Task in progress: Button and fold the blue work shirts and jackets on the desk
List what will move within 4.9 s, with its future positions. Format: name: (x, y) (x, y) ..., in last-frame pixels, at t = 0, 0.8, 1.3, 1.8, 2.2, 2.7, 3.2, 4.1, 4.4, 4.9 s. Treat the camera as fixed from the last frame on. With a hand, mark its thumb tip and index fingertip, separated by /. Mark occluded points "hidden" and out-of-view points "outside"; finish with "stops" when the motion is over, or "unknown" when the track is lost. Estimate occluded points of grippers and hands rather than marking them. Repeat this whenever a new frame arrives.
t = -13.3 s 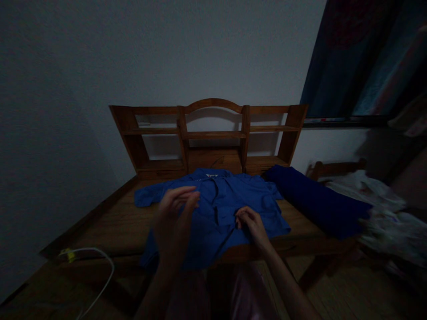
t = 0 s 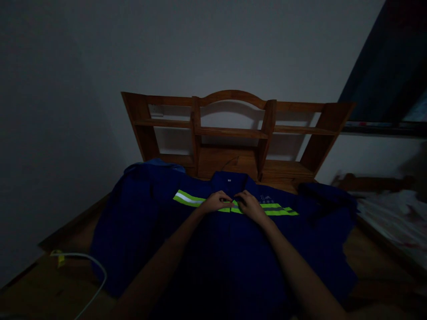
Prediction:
right hand: (241, 203)/(234, 197) (244, 191)/(240, 183) (240, 195)/(237, 195) (235, 201)/(234, 203) (234, 202)/(235, 203) (234, 202)/(234, 203) (235, 200)/(236, 201) (235, 199)/(234, 202) (234, 200)/(234, 202) (234, 198)/(236, 204)

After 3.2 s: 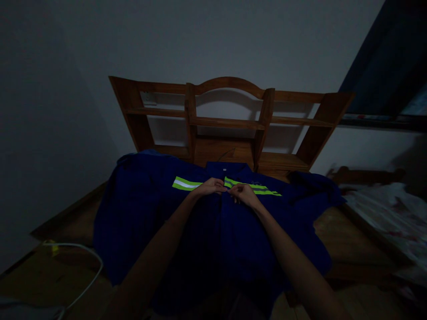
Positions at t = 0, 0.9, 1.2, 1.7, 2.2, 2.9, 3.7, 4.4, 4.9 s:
left hand: (228, 191)/(225, 189) (227, 189)/(225, 187) (227, 194)/(225, 188) (229, 193)/(226, 188) (228, 191)/(226, 188) (228, 191)/(224, 191) (227, 191)/(226, 191) (226, 179)/(230, 177) (215, 199)/(217, 179)
right hand: (229, 191)/(231, 192) (229, 190)/(229, 193) (229, 190)/(228, 192) (229, 189)/(230, 195) (240, 181)/(236, 188) (239, 180)/(237, 188) (239, 181)/(237, 189) (236, 184)/(242, 173) (232, 195)/(230, 187)

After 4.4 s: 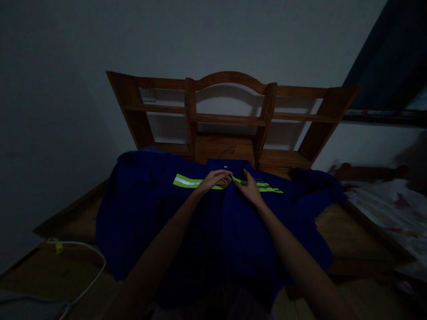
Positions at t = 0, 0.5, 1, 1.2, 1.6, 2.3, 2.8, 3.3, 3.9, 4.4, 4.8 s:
dark blue work jacket with reflective stripes: (224, 220) (224, 222) (222, 222) (224, 220) (228, 216) (229, 206) (231, 211) stops
left hand: (227, 176)/(232, 174) (217, 196)/(218, 176) (186, 198)/(188, 195) (189, 193)/(191, 184) (191, 179)/(192, 171) (197, 168)/(198, 166) (233, 184)/(230, 185) (232, 185)/(230, 185) (232, 181)/(230, 180) (233, 185)/(229, 185) (233, 187)/(228, 186)
right hand: (238, 181)/(244, 170) (234, 192)/(232, 184) (268, 206)/(266, 198) (277, 197)/(274, 196) (279, 184)/(278, 183) (274, 178)/(272, 177) (241, 178)/(238, 179) (237, 186)/(235, 188) (233, 185)/(235, 184) (232, 186)/(235, 188) (233, 187)/(235, 188)

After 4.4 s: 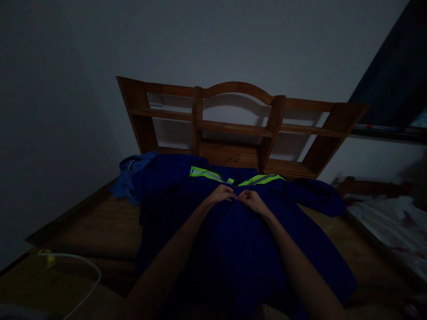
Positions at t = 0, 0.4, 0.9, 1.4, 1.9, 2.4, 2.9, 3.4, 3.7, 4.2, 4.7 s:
right hand: (237, 198)/(240, 199) (237, 200)/(240, 200) (238, 199)/(239, 199) (240, 196)/(239, 196) (242, 195)/(241, 197) (244, 195)/(240, 195) (246, 191)/(243, 192) stops

